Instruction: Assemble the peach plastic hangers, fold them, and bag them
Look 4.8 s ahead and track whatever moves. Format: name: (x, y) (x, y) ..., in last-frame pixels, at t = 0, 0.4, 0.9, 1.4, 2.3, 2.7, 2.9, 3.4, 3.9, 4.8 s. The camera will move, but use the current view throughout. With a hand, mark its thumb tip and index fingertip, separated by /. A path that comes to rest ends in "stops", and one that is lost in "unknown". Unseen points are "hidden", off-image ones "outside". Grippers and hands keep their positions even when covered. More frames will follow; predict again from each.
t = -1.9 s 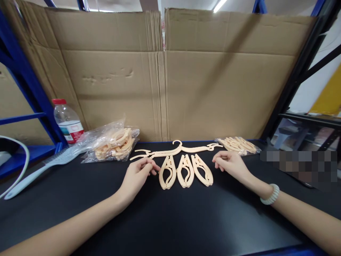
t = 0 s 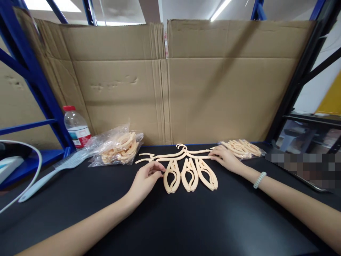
peach folding plastic hanger: (185, 154) (189, 141) (189, 142) (186, 153) (186, 154) (186, 152) (191, 170) (186, 200) (192, 199) (191, 196)
left hand: (162, 173)/(164, 171) (160, 170)/(160, 167) (162, 165)/(155, 152) (166, 170)/(165, 161) (167, 171)/(167, 163) (166, 170)/(163, 160) (167, 170)/(161, 158) (180, 182)/(179, 179) (184, 184)/(181, 183) (182, 184)/(180, 182)
right hand: (210, 156)/(209, 157) (215, 149)/(214, 150) (223, 151)/(218, 149) (222, 157)/(219, 155) (219, 156)/(217, 141) (218, 157)/(212, 151) (220, 155)/(212, 152) (206, 181)/(205, 176) (205, 186)/(210, 183) (202, 197)/(195, 188)

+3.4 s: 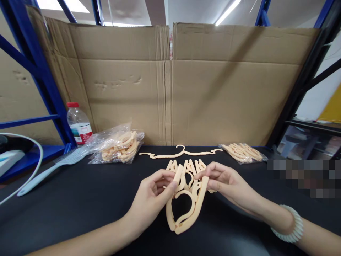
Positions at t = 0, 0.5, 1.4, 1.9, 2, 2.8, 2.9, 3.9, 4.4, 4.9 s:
peach folding plastic hanger: (172, 168) (172, 168) (172, 168) (172, 168) (172, 168) (172, 168) (172, 171) (165, 169) stops
peach folding plastic hanger: (189, 171) (189, 171) (189, 171) (189, 171) (189, 171) (189, 171) (189, 171) (182, 170) stops
peach folding plastic hanger: (202, 168) (202, 168) (202, 168) (202, 168) (202, 168) (202, 168) (202, 168) (198, 172) stops
peach folding plastic hanger: (185, 201) (192, 200) (190, 197) (194, 201) (204, 184) (223, 176) (222, 176) (212, 170) (218, 172) (218, 172)
left hand: (180, 182)/(178, 180) (184, 184)/(181, 183) (182, 185)/(180, 183) (184, 189)/(183, 184) (181, 188)/(182, 181) (180, 209)/(187, 183) (182, 211)/(188, 184) (180, 208)/(184, 183) stops
right hand: (207, 182)/(205, 177) (205, 187)/(210, 185) (202, 198)/(195, 189) (203, 192)/(191, 184) (208, 181)/(198, 172) (219, 181)/(214, 163) (221, 185)/(213, 163) (208, 189)/(203, 177) (213, 195)/(207, 180) (214, 190)/(203, 176)

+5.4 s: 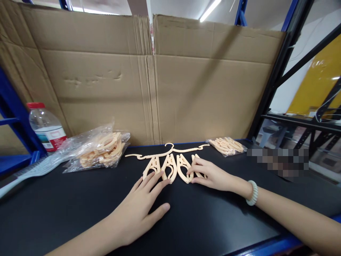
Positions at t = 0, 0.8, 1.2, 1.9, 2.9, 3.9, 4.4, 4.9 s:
peach folding plastic hanger: (172, 149) (172, 150) (174, 143) (188, 131) (174, 148) (174, 150) (175, 153) (181, 175)
left hand: (168, 203)/(171, 182) (149, 168)/(150, 165) (143, 166)/(145, 163) (145, 164)/(142, 157) (152, 170)/(154, 160) (151, 169)/(153, 163) (152, 169)/(153, 163) (156, 174)/(152, 163)
right hand: (192, 181)/(188, 178) (194, 150)/(191, 147) (196, 142)/(196, 142) (211, 145)/(213, 145) (206, 156)/(200, 155) (212, 153)/(203, 147) (206, 154)/(203, 149) (208, 155)/(203, 151)

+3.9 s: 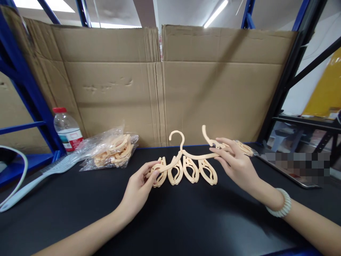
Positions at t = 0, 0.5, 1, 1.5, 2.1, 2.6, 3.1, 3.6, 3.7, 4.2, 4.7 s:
peach folding plastic hanger: (208, 171) (208, 171) (208, 171) (208, 171) (208, 171) (208, 171) (208, 171) (208, 171) (208, 171) (208, 171) (202, 167)
peach folding plastic hanger: (182, 152) (183, 155) (189, 177) (185, 196) (183, 191) (184, 193) (195, 180) (223, 166) (223, 168) (222, 171) (220, 168)
left hand: (160, 170)/(161, 164) (160, 170)/(161, 164) (165, 174)/(161, 163) (177, 183)/(174, 181) (178, 187)/(178, 180) (178, 185)/(176, 179) (175, 186)/(176, 176) (167, 183)/(172, 175) (167, 183)/(172, 175) (174, 199)/(178, 179) (180, 209)/(180, 181)
right hand: (220, 156)/(210, 150) (214, 157)/(210, 152) (215, 157)/(211, 153) (198, 196)/(192, 195) (199, 208)/(182, 189) (201, 206)/(188, 199) (206, 183)/(193, 174) (216, 163)/(223, 167) (216, 166)/(223, 168) (218, 167)/(217, 163) (201, 201)/(192, 174)

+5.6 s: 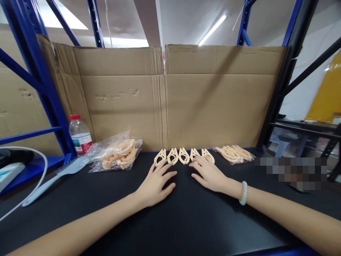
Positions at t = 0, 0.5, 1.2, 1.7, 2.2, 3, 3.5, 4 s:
peach folding plastic hanger: (208, 156) (206, 156) (206, 156) (206, 156) (206, 156) (208, 156) (210, 163) (216, 162)
clear plastic bag: (101, 147) (101, 147) (102, 151) (129, 146) (191, 188) stops
left hand: (173, 183)/(178, 173) (171, 189)/(178, 182) (142, 151)/(141, 139) (142, 157)/(146, 160) (165, 219)/(183, 218) (175, 204)/(183, 203) (174, 206)/(187, 209) (177, 206)/(192, 200)
right hand: (192, 174)/(189, 167) (197, 181)/(192, 178) (198, 182)/(192, 179) (203, 165)/(200, 165) (199, 177)/(191, 166) (222, 161)/(204, 157) (212, 169)/(205, 163) (224, 164)/(216, 161)

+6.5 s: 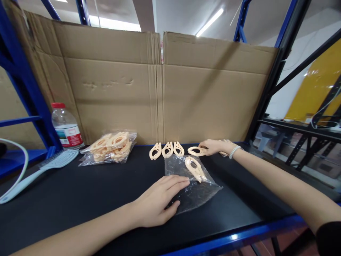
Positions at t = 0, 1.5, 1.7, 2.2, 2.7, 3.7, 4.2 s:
peach folding plastic hanger: (178, 149) (178, 149) (178, 149) (187, 151) (216, 152) (193, 165) (194, 167)
left hand: (177, 203)/(194, 185) (177, 202)/(192, 183) (177, 203)/(193, 184) (176, 204)/(193, 185) (177, 202)/(193, 184) (174, 200)/(189, 177) (176, 200)/(191, 180)

